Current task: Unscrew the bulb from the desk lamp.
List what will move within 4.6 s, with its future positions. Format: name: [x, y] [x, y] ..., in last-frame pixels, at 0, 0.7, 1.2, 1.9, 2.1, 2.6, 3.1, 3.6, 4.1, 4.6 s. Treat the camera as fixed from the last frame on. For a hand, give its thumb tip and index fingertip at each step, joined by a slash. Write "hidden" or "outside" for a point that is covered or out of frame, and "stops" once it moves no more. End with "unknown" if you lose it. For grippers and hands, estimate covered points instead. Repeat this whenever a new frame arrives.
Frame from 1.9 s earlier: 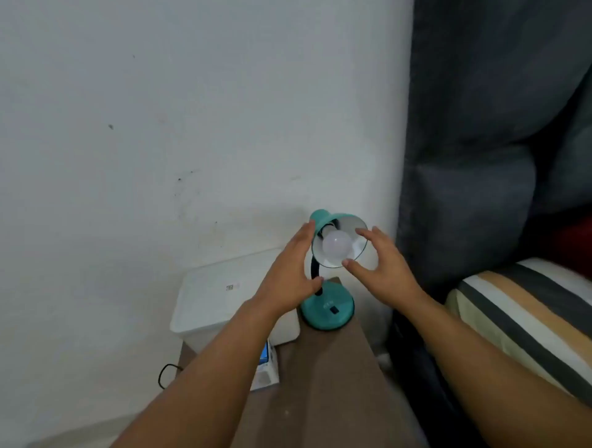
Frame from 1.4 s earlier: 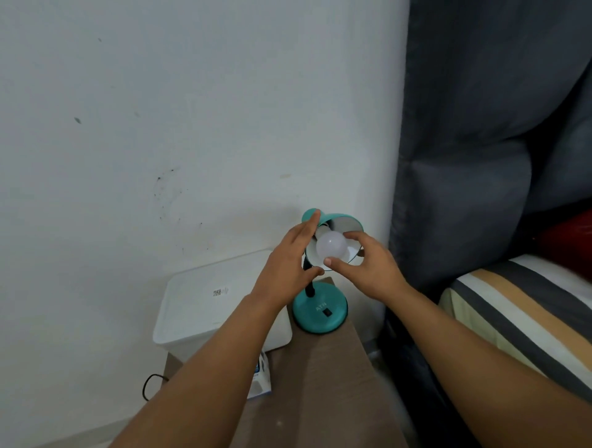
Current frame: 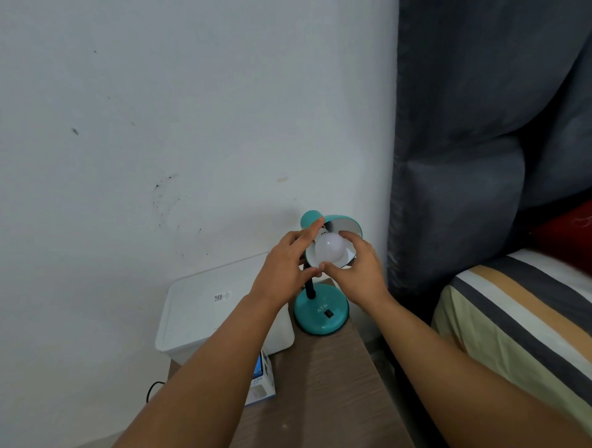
right hand: [319, 263]/[340, 234] [321, 253]/[338, 236] [319, 256]/[336, 240] [323, 251]/[345, 238] [322, 253]/[342, 239] [322, 253]/[343, 238] [322, 258]/[343, 237] [321, 262]/[342, 237] [318, 262]/[342, 236] [319, 254]/[343, 240]

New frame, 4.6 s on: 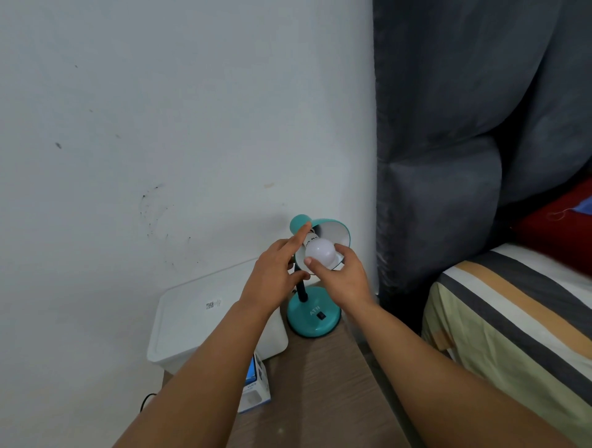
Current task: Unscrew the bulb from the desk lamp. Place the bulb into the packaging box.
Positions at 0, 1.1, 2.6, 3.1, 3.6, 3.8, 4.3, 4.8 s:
white light bulb: [319, 251] [319, 253] [358, 343] [334, 356] [328, 351] [327, 352] [321, 360] [321, 360]
left hand: [309, 272]/[308, 222] [310, 271]/[307, 223] [312, 334]/[295, 297] [318, 378]/[305, 347] [322, 382]/[309, 359] [322, 383]/[310, 359] [315, 412]/[300, 374] [243, 416]/[225, 395]
right hand: [308, 257]/[331, 242] [309, 270]/[329, 244] [353, 359]/[364, 334] [333, 374]/[341, 351] [323, 364]/[340, 340] [322, 368]/[338, 339] [329, 376]/[348, 337] [269, 384]/[266, 356]

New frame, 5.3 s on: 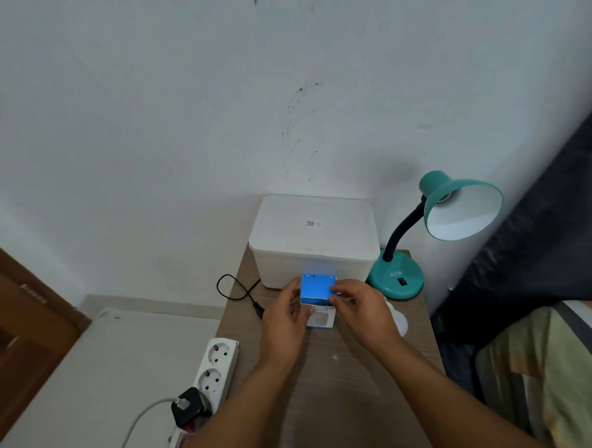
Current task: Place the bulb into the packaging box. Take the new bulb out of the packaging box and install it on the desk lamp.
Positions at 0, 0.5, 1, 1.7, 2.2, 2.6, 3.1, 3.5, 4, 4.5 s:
white light bulb: hidden [318, 291] [318, 288] [318, 285] [341, 283] [373, 294] [386, 303] [417, 306] [494, 295] [498, 229]
blue and white bulb carton: [318, 299] [320, 301] [320, 299] [319, 297] [320, 295] [320, 300] [321, 300] [323, 302] [342, 301] [342, 301]
left hand: [308, 308]/[306, 280] [309, 303]/[301, 272] [314, 302]/[305, 259] [313, 305]/[308, 257] [312, 305]/[308, 258] [311, 305]/[313, 272] [309, 305]/[311, 287] [314, 304]/[312, 278] [407, 271]/[415, 237] [435, 246]/[456, 171]
right hand: [333, 298]/[331, 287] [336, 267]/[341, 263] [318, 295]/[328, 276] [309, 295]/[324, 285] [331, 293]/[349, 274] [367, 302]/[383, 282] [381, 310]/[401, 287] [409, 320]/[427, 290] [470, 318]/[507, 285] [471, 246]/[512, 215]

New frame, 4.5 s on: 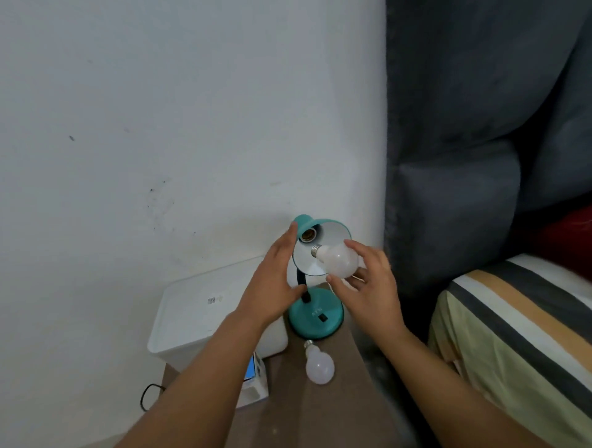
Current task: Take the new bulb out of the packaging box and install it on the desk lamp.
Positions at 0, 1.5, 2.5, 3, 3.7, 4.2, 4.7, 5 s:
white light bulb: [338, 259] [322, 247] [322, 249] [324, 251] [322, 247] [322, 248] [318, 251] [320, 252]
left hand: [311, 285]/[294, 220] [305, 270]/[306, 221] [306, 268]/[305, 220] [305, 270]/[306, 221] [304, 270]/[305, 221] [304, 270]/[305, 221] [305, 269]/[306, 216] [307, 270]/[310, 220]
right hand: [329, 279]/[344, 243] [315, 264]/[333, 235] [309, 264]/[329, 236] [313, 264]/[334, 240] [310, 262]/[336, 233] [315, 261]/[335, 238] [311, 267]/[330, 239] [310, 268]/[334, 238]

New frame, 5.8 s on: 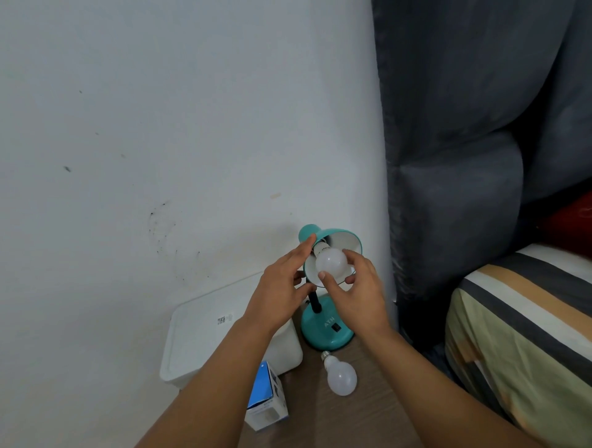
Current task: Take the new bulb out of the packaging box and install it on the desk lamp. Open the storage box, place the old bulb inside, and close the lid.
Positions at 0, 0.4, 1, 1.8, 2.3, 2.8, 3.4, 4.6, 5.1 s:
left hand: [314, 284]/[314, 234] [314, 284]/[313, 235] [314, 285]/[312, 235] [314, 284]/[310, 234] [313, 284]/[311, 235] [313, 284]/[310, 235] [314, 291]/[303, 236] [201, 368]/[167, 339] [194, 371]/[151, 346]
right hand: [323, 271]/[343, 250] [327, 266]/[341, 256] [320, 276]/[345, 249] [322, 270]/[343, 252] [323, 263]/[339, 254] [320, 267]/[340, 253] [326, 271]/[345, 253] [247, 350]/[272, 293] [252, 347]/[275, 286]

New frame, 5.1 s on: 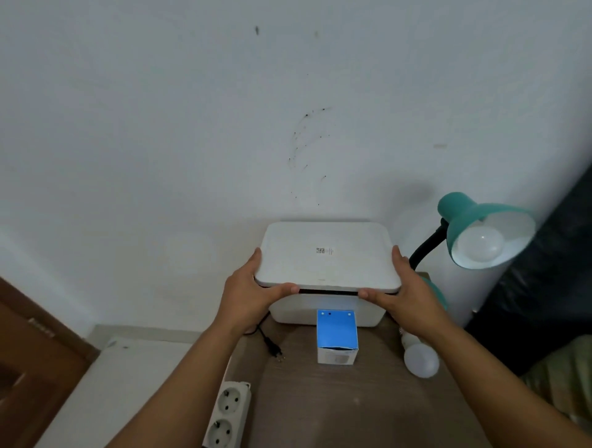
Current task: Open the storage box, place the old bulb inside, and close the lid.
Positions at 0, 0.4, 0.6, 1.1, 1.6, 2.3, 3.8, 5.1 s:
white light bulb: [420, 357] [420, 357] [420, 357] [420, 357] [420, 357] [420, 357] [372, 260] [362, 284]
white storage box lid: [327, 255] [329, 252] [338, 296] [363, 427] outside stops
left hand: [299, 286]/[258, 245] [299, 294]/[259, 242] [305, 357]/[264, 291] outside/[269, 441] outside [317, 418]/[282, 363] [295, 285]/[261, 263] [301, 425]/[291, 385]
right hand: [359, 291]/[394, 243] [364, 301]/[403, 245] [384, 369]/[418, 289] outside/[467, 440] outside [425, 415]/[437, 372] [370, 272]/[377, 248] [426, 425]/[430, 381]

